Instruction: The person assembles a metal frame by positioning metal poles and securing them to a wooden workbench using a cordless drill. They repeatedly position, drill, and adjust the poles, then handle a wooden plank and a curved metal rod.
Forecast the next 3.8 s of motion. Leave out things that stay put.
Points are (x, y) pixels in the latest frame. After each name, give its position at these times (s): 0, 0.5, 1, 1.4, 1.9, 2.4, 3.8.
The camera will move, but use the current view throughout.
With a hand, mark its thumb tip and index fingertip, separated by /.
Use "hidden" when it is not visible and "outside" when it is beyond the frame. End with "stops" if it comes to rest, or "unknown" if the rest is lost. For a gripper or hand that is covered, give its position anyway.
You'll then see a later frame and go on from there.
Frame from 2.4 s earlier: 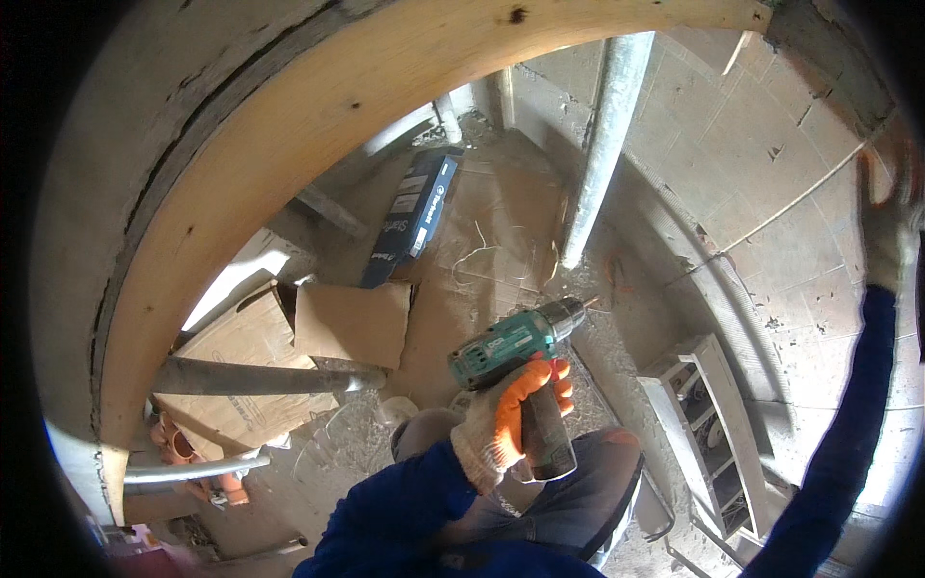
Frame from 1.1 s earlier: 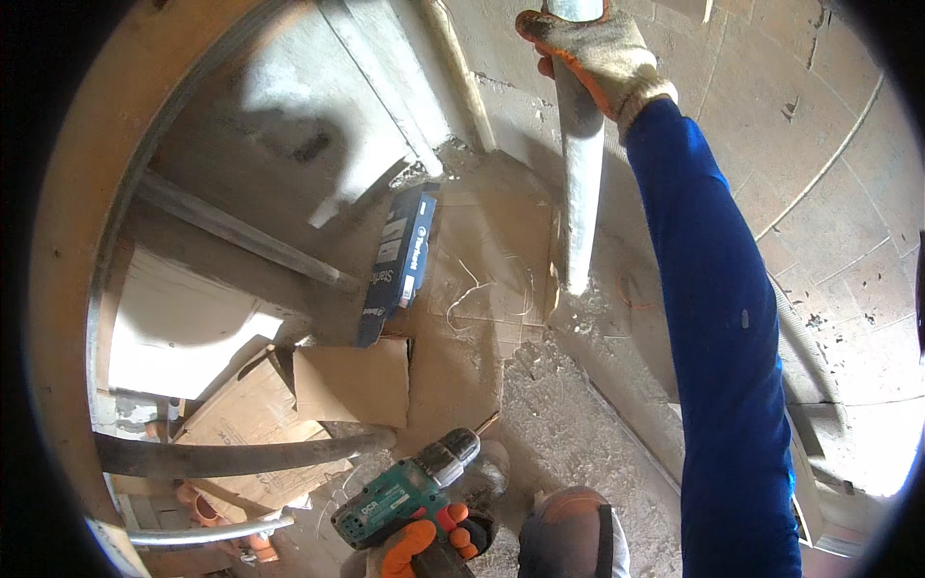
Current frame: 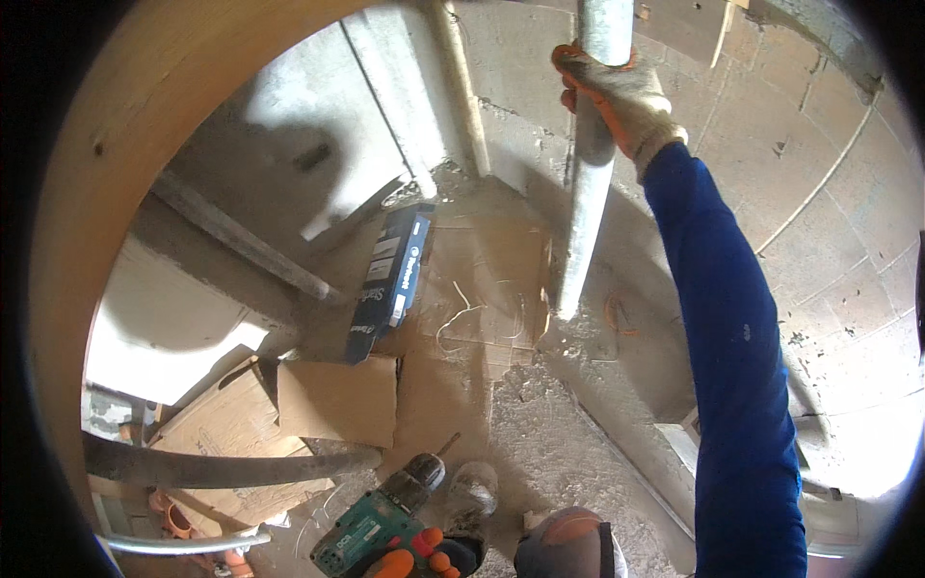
teal cordless drill: (374, 526) (374, 518) (376, 513) (379, 510) (382, 509) (337, 250) (479, 63)
left hand: (402, 554)/(430, 536) (397, 549)/(423, 528) (395, 550)/(420, 527) (397, 551)/(422, 525) (406, 549)/(424, 519) (364, 275)/(387, 260) (515, 95)/(526, 78)
right hand: (552, 66)/(572, 59) (551, 67)/(565, 58) (557, 64)/(571, 51) (557, 63)/(573, 54) (546, 62)/(568, 62) (810, 112)/(808, 67) (821, 128)/(817, 85)

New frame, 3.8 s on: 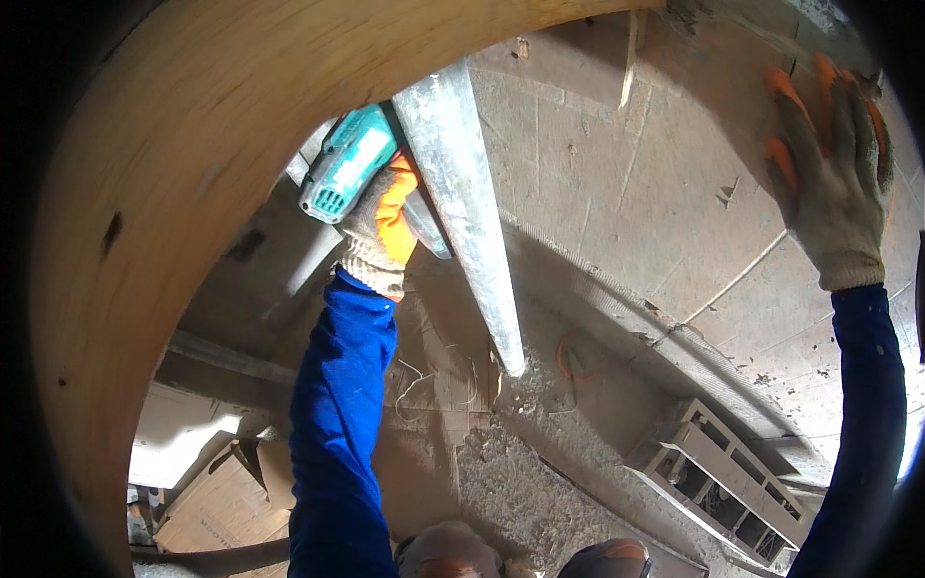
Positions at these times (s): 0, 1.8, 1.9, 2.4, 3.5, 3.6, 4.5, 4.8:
teal cordless drill: (357, 155) (380, 223) (376, 225) (354, 211) hidden hidden hidden hidden
left hand: (403, 182)/(411, 158) (337, 187)/(293, 140) (334, 181)/(291, 138) (393, 172)/(377, 139) (339, 190)/(322, 138) (341, 196)/(319, 135) (371, 180)/(327, 123) (362, 180)/(346, 150)

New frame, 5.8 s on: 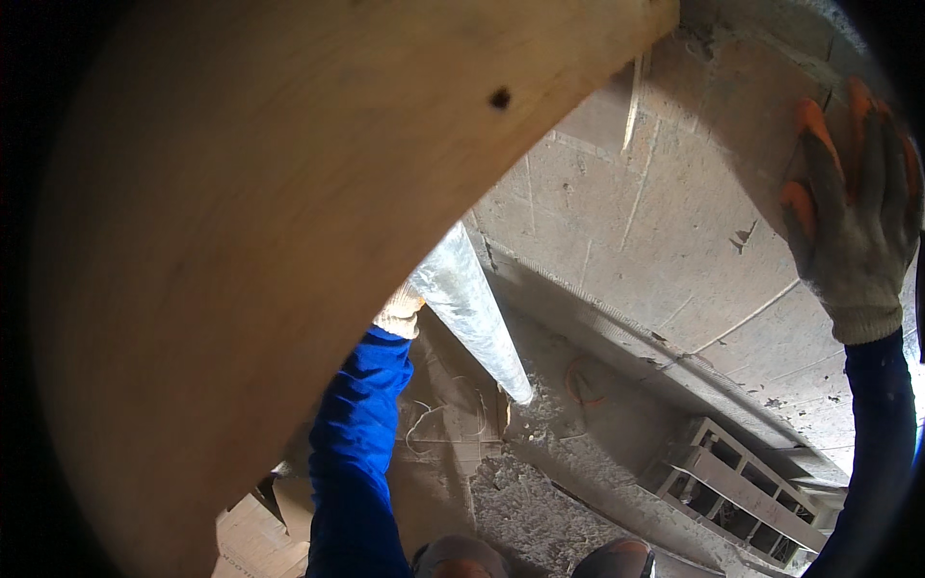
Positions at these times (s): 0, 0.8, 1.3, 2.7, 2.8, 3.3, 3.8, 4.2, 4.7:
teal cordless drill: hidden hidden (334, 277) (269, 243) (265, 237) (249, 233) (250, 237) (280, 247) (260, 246)
left hand: (385, 168)/(442, 173) (374, 241)/(352, 208) (345, 249)/(360, 259) (327, 237)/(328, 204) (318, 226)/(324, 185) (289, 211)/(312, 181) (277, 206)/(298, 170) (265, 210)/(266, 192) (275, 198)/(308, 168)
right hand: (806, 181)/(805, 118) (801, 181)/(804, 120) (795, 179)/(800, 116) (805, 213)/(814, 160) (805, 213)/(814, 160) (804, 209)/(813, 156) (801, 204)/(813, 151) stops

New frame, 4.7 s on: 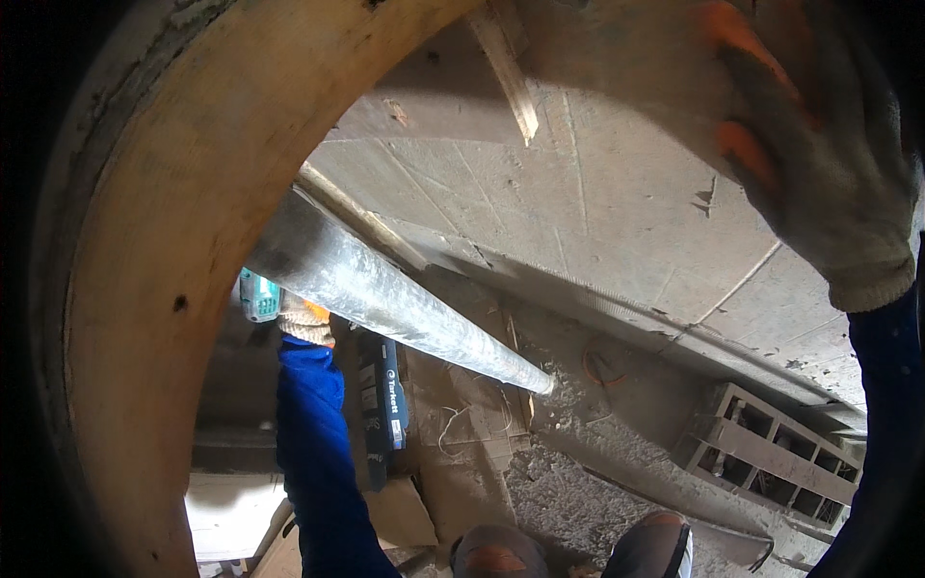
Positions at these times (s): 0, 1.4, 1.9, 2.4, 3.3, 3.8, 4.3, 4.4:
teal cordless drill: (260, 295) (263, 267) (395, 451) (421, 445) (383, 271) (364, 224) (343, 209) (327, 223)
left hand: (263, 250)/(287, 215) (291, 255)/(307, 225) (418, 448)/(421, 432) (440, 452)/(437, 437) (382, 286)/(371, 236) (354, 237)/(355, 182) (344, 239)/(349, 200) (318, 246)/(325, 209)

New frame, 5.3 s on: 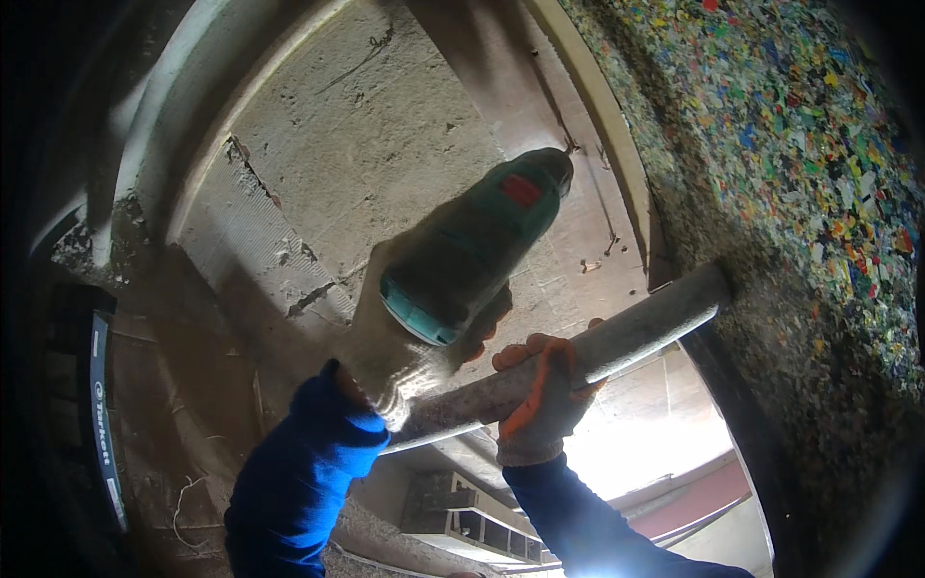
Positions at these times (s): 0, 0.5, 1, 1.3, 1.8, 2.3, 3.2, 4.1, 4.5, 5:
teal cordless drill: (477, 243) (452, 234) (407, 248) (427, 246) (404, 215) (406, 113) (485, 97) (433, 34) (430, 37) (444, 32)
left hand: (497, 311)/(491, 263) (457, 269)/(468, 258) (385, 256)/(456, 263) (401, 269)/(455, 264) (376, 232)/(446, 234) (443, 159)/(444, 130) (456, 149)/(459, 115) (468, 136)/(457, 113) (466, 135)/(464, 104) (465, 123)/(466, 102)
right hand: (542, 348)/(580, 332) (544, 347)/(589, 329) (546, 348)/(594, 327) (551, 345)/(595, 322) (556, 348)/(595, 322) (556, 346)/(595, 321) (555, 344)/(600, 327) (552, 342)/(593, 328) stops

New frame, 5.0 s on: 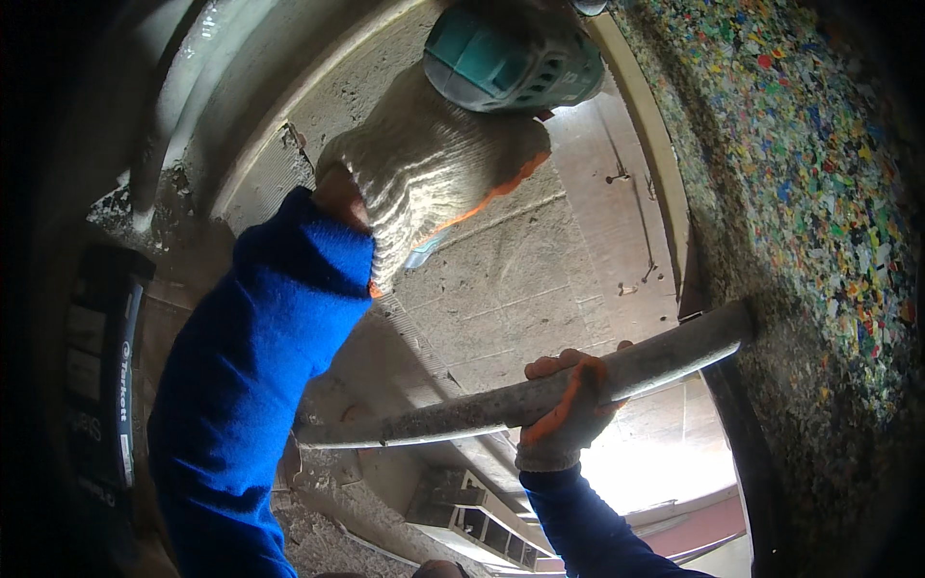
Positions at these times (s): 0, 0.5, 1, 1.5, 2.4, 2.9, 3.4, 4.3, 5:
teal cordless drill: (515, 56) (522, 63) (492, 86) (514, 49) (498, 50) (476, 104) (464, 115) (365, 191) (279, 145)
left hand: (529, 148)/(530, 127) (518, 145)/(525, 129) (537, 154)/(527, 141) (507, 125)/(516, 100) (520, 142)/(515, 123) (508, 154)/(505, 148) (487, 164)/(488, 135) (348, 226)/(401, 213) (305, 187)/(335, 180)
right hand: (590, 365)/(622, 348) (583, 362)/(619, 346) (588, 363)/(623, 348) (590, 361)/(622, 346) (587, 371)/(622, 347) (588, 363)/(624, 349) (588, 363)/(623, 347) (588, 363)/(617, 345) (586, 357)/(578, 358)

